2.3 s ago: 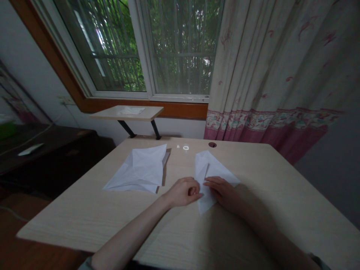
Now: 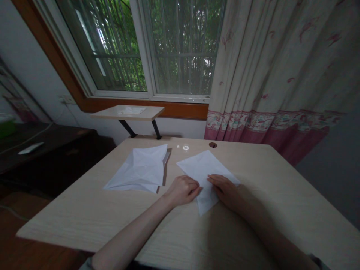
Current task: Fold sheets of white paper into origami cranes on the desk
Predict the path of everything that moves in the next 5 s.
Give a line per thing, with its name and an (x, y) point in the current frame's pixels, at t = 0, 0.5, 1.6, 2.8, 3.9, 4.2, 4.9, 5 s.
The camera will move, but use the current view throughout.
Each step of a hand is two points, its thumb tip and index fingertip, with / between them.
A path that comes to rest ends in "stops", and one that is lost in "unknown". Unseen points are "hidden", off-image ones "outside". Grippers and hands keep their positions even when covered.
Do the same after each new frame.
folded white origami paper: (205, 175) (206, 173) (208, 169) (206, 165) (205, 167) stops
left hand: (201, 189)/(199, 193) (202, 189)/(204, 184) (202, 190)/(201, 183) (194, 178)/(196, 176) (200, 184)/(200, 185) (200, 186)/(198, 184) (199, 186)/(201, 177) (199, 186)/(201, 178)
right hand: (217, 187)/(208, 181) (216, 184)/(209, 178) (214, 188)/(208, 184) (219, 177)/(219, 173) (220, 175)/(219, 173) (218, 178)/(217, 173) (218, 185)/(208, 182) (218, 186)/(207, 183)

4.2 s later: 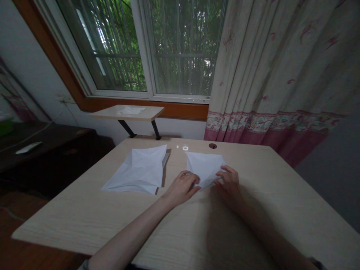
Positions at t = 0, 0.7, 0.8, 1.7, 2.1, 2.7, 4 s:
left hand: (200, 187)/(198, 185) (198, 187)/(200, 178) (199, 188)/(200, 179) (198, 188)/(201, 182) (198, 187)/(202, 182) (198, 189)/(204, 182) (200, 192)/(205, 185)
right hand: (218, 180)/(216, 175) (217, 186)/(207, 183) (217, 188)/(207, 184) (214, 188)/(205, 183) (217, 187)/(206, 182) (217, 186)/(206, 181) (219, 182)/(220, 188)

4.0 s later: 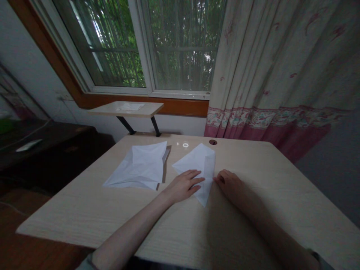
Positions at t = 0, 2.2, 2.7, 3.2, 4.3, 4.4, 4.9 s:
right hand: (219, 178)/(220, 183) (210, 202)/(212, 203) unknown

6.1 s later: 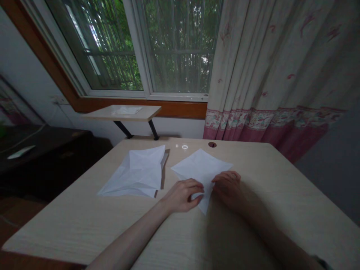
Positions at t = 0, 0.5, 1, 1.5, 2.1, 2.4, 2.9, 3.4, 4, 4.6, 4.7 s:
folded white origami paper: (203, 172) (204, 172) (203, 169) (202, 168) (202, 170) (203, 170) (203, 170) (203, 171) (204, 171) (209, 175) (209, 176)
left hand: (202, 198)/(206, 194) (207, 217)/(208, 190) (202, 191)/(201, 188) (194, 177)/(191, 180) (189, 174)/(188, 167) (192, 180)/(201, 173) (193, 188)/(209, 183) (197, 186)/(204, 179) (197, 185)/(203, 177) (197, 184)/(201, 173) (197, 185)/(201, 174)
right hand: (217, 185)/(214, 183) (218, 178)/(218, 184) (218, 179)/(218, 184) (217, 179)/(217, 184) (215, 180)/(214, 180) (216, 181)/(213, 179) (216, 183)/(210, 175) (217, 185)/(212, 177) (217, 186)/(210, 177) (217, 187)/(212, 182) (218, 187)/(212, 184)

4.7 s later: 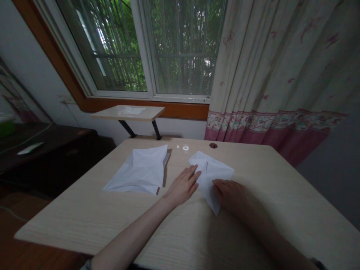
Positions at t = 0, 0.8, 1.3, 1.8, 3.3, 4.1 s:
left hand: (198, 184)/(202, 173) (196, 187)/(199, 179) (195, 183)/(198, 178) (196, 183)/(198, 178) (201, 196)/(192, 195) (206, 209)/(196, 207)
right hand: (218, 187)/(213, 184) (218, 192)/(206, 188) stops

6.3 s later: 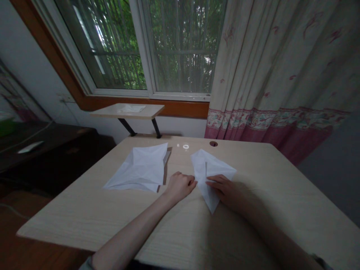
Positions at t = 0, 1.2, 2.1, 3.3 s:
left hand: (196, 181)/(190, 186) (203, 186)/(200, 186) (204, 190)/(206, 180) (204, 193)/(202, 186)
right hand: (217, 188)/(205, 184) (217, 185)/(207, 178) (217, 182)/(212, 173) (213, 192)/(209, 180)

